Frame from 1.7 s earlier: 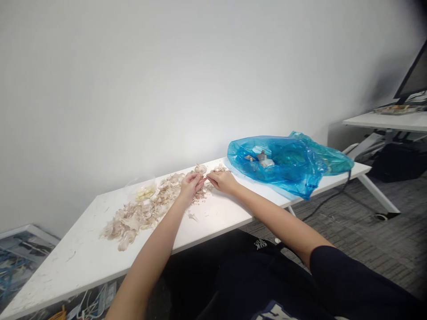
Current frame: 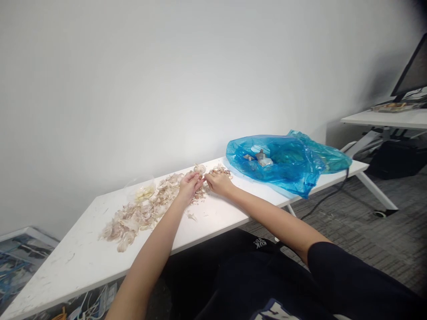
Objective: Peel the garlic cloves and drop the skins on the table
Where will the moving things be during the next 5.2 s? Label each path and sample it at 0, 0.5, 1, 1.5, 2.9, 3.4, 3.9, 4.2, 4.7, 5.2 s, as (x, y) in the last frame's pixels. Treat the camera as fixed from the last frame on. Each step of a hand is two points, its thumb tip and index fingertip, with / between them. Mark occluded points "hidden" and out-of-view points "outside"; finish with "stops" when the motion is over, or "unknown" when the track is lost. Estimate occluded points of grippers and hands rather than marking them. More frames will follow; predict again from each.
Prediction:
small knife: (223, 173) (223, 173) (223, 172) (222, 172) (206, 174) (206, 174) (207, 174) stops

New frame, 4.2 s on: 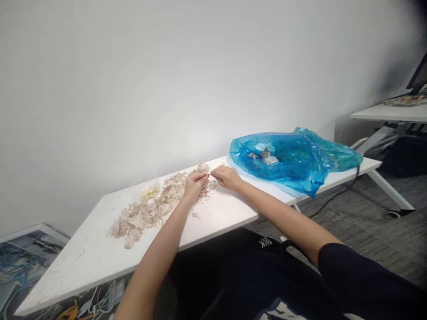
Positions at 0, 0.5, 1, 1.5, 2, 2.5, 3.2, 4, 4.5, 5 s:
left hand: (210, 177)/(207, 175) (210, 179)/(207, 176) (208, 177)/(207, 175) (207, 178)/(207, 175) (207, 177)/(206, 176) (199, 173)/(197, 173) (207, 177)/(203, 174) stops

